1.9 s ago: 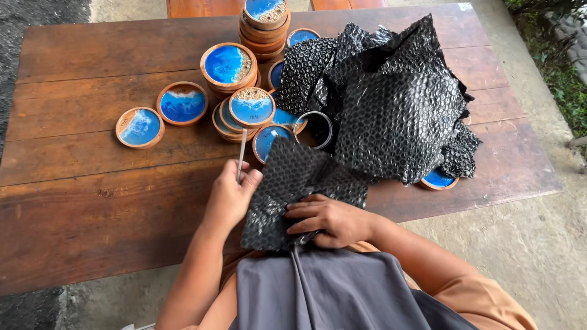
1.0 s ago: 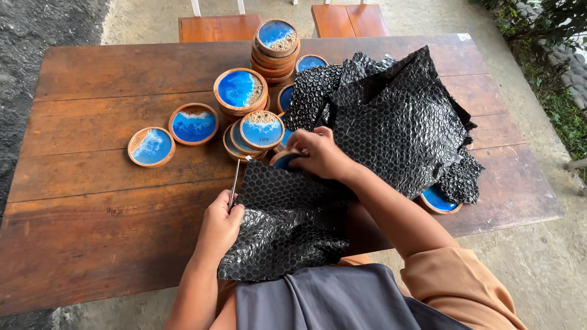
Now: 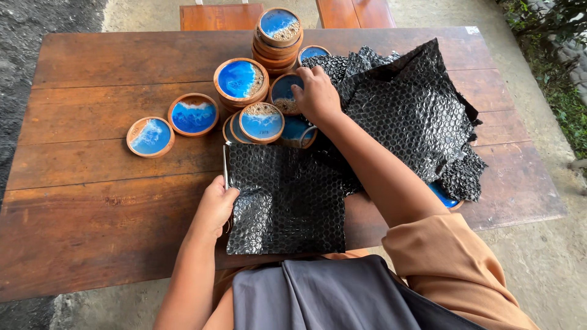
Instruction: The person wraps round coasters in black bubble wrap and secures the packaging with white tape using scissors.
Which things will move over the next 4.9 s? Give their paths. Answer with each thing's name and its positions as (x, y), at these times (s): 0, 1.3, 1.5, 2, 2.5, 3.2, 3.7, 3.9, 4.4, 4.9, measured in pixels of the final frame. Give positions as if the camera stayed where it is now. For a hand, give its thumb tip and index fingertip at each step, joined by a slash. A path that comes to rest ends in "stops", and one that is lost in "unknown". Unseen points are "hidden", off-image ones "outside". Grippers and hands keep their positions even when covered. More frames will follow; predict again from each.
metal scissors with gold handles: (227, 181) (263, 186) (288, 189) (336, 170) (324, 164) (362, 160) (342, 160) (356, 120) (333, 135) (378, 107)
black bubble wrap sheet: (286, 199) (294, 199) (302, 204) stops
round wooden coaster with blue resin: (444, 195) (444, 195) (444, 195) (447, 186) (431, 87) (405, 92) stops
roll of white tape: (315, 139) (315, 139) (315, 139) (315, 139) (315, 139) (315, 139) (315, 139) (315, 139) (319, 142) (346, 118)
left hand: (233, 194)/(235, 188) (244, 189)/(251, 191) (267, 192)/(276, 192) (294, 174)/(303, 177) (284, 171)/(290, 171) (289, 156)/(299, 156) (292, 155)/(299, 147) (301, 174)/(304, 167) (305, 185)/(311, 169) (311, 183)/(311, 161)
right hand: (293, 87)/(298, 71) (317, 203)/(309, 183) (374, 167)/(377, 151) (415, 193)/(449, 168) (397, 107)/(430, 74) (316, 162)/(320, 149) (304, 160)/(311, 160) (335, 128)/(333, 127) (324, 132)/(325, 121) (363, 109)/(364, 105)

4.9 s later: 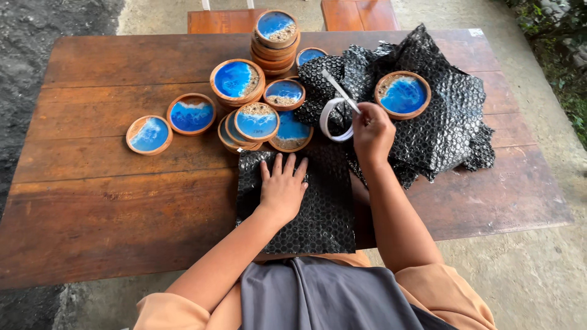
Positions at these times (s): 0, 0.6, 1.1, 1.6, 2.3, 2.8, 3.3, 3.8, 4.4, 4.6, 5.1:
metal scissors with gold handles: (351, 103) (355, 75) (390, 77) (348, 91) (320, 141) stops
round wooden coaster with blue resin: (291, 130) (291, 130) (291, 130) (291, 130) (290, 130) (311, 138) (295, 186) (294, 198) (288, 199) stops
roll of white tape: (338, 119) (342, 90) stops
left hand: (305, 184)/(306, 162) (300, 194)/(294, 168) (303, 189)/(295, 163) (302, 190)/(294, 162) (303, 189)/(290, 164) (288, 178)/(288, 159) (270, 178)/(280, 171) (277, 202)/(281, 177) (253, 195)/(256, 184) (238, 170)/(228, 157) (260, 176)/(257, 177)
right hand: (357, 110)/(357, 106) (359, 83)/(364, 85) (400, 86)/(403, 91) (357, 104)/(360, 105) (306, 139)/(314, 126) (334, 138)/(335, 116) (312, 198)/(301, 195) (304, 231)/(288, 186) (290, 240)/(282, 181) (289, 241)/(283, 180) (289, 240)/(284, 175)

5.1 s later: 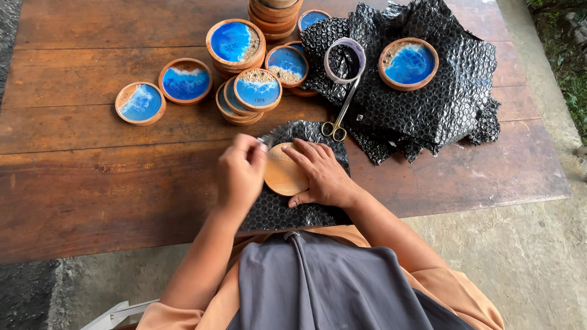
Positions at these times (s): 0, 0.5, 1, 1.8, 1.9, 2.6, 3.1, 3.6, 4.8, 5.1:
black bubble wrap sheet: (293, 183) (294, 184) (293, 181) (291, 179) (287, 179) (286, 173) (288, 173) (272, 171) (269, 173) (266, 174)
left hand: (262, 148)/(258, 148) (285, 175)/(284, 175) (279, 169)/(278, 169) (241, 128)/(242, 129) (240, 128)/(241, 127) (286, 179)/(290, 166) (288, 176)/(299, 168) (288, 177)/(293, 172) (260, 171)/(262, 162) (246, 243)/(248, 210)
right hand: (291, 213)/(286, 147) (311, 152)/(310, 128) (342, 149)/(348, 142) (302, 150)/(310, 145) (291, 159)/(297, 152) (321, 176)/(306, 163) (337, 189)/(339, 178) (305, 161)/(301, 151) (287, 172)/(282, 163) (287, 172)/(280, 163)

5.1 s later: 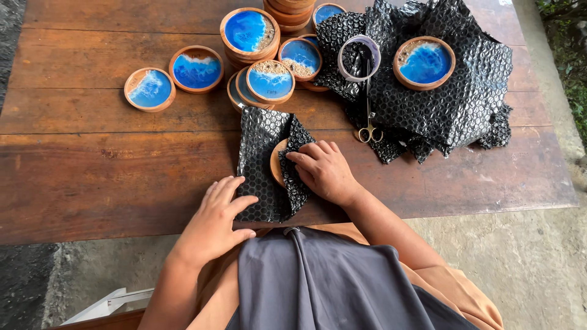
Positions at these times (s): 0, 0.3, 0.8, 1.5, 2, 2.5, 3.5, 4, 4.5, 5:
metal scissors with gold handles: (369, 105) (369, 105) (369, 105) (369, 105) (369, 105) (369, 105) (369, 105) (369, 111) (363, 107) (327, 74)
black bubble wrap sheet: (275, 167) (277, 166) (277, 159) (280, 153) (281, 153) (280, 152) (282, 150) (289, 154) stops
roll of white tape: (359, 58) (359, 58) (359, 58) (359, 58) (359, 58) (359, 58) (311, 94) (308, 91) (305, 87) (303, 93)
left hand: (251, 234)/(254, 201) (250, 221)/(251, 207) (279, 177)/(272, 177) (295, 162)/(292, 149) (294, 159)/(283, 146) (298, 154)/(293, 150) (313, 115)/(313, 113) (307, 111)/(308, 109) (304, 106)/(304, 104) (302, 105)/(301, 98)
right hand: (296, 166)/(290, 156) (295, 164)/(291, 154) (296, 166)/(289, 154) (298, 188)/(295, 146) (305, 164)/(300, 152) (304, 172)/(302, 151) (301, 171)/(304, 153) (363, 136)/(375, 130) (363, 137)/(370, 131) (329, 98)/(332, 87)

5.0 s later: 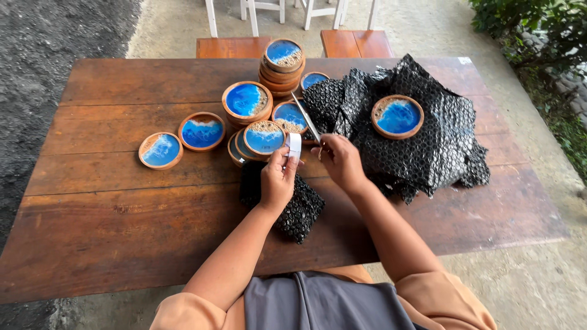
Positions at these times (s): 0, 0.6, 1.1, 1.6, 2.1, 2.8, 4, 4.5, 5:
metal scissors with gold handles: (313, 129) (305, 140) (306, 141) (310, 139) (312, 154) (316, 159) (327, 138) (328, 132) (319, 141)
roll of white tape: (293, 147) (295, 151) (296, 158) (295, 162) (288, 156) (288, 158) (297, 154) (313, 161) (318, 167)
small piece of white tape: hidden hidden hidden hidden hidden hidden (304, 111) (305, 103) (286, 130)
left hand: (293, 157)/(291, 151) (303, 161)/(303, 153) (303, 164)/(307, 150) (299, 159)/(302, 155) (290, 154)/(291, 150) (292, 156)/(294, 151) (293, 157)/(299, 143) (315, 180)/(320, 173) (286, 158)/(278, 150)
right hand: (317, 149)/(319, 140) (312, 157)/(312, 154) (312, 161)/(314, 160) (310, 167)/(314, 161) (337, 188)/(340, 167) (346, 192)/(349, 174) (340, 167)/(343, 159) (335, 158)/(343, 151) (338, 152)/(342, 148)

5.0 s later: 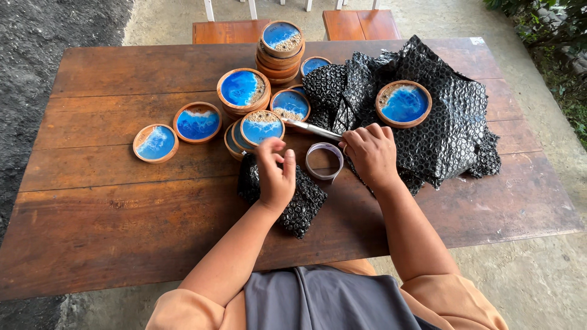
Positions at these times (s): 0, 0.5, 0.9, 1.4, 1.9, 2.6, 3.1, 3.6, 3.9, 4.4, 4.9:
metal scissors with gold handles: (323, 132) (317, 147) (311, 150) (328, 132) (324, 140) stops
small piece of white tape: (288, 121) (285, 145) (281, 146) (283, 148) (292, 150) (300, 156) (300, 172) (295, 175) (295, 170) hidden hidden
left hand: (288, 151)/(279, 143) (279, 147)/(279, 144) (272, 147)/(273, 152) (275, 150)/(276, 152) (286, 150)/(286, 152) (296, 155)/(297, 156) (273, 153)/(281, 159) (282, 200)/(282, 188) (278, 208)/(285, 210) (293, 213)/(291, 212) (292, 212)/(288, 211)
right hand: (343, 143)/(347, 139) (339, 150)/(342, 149) (341, 160)/(341, 151) (337, 163)/(344, 147) (327, 168)/(340, 161) (301, 158)/(301, 156) (303, 170)/(302, 170) (297, 176)/(297, 167) (296, 172)/(299, 163) (294, 171)/(294, 167) (293, 188)/(305, 190)

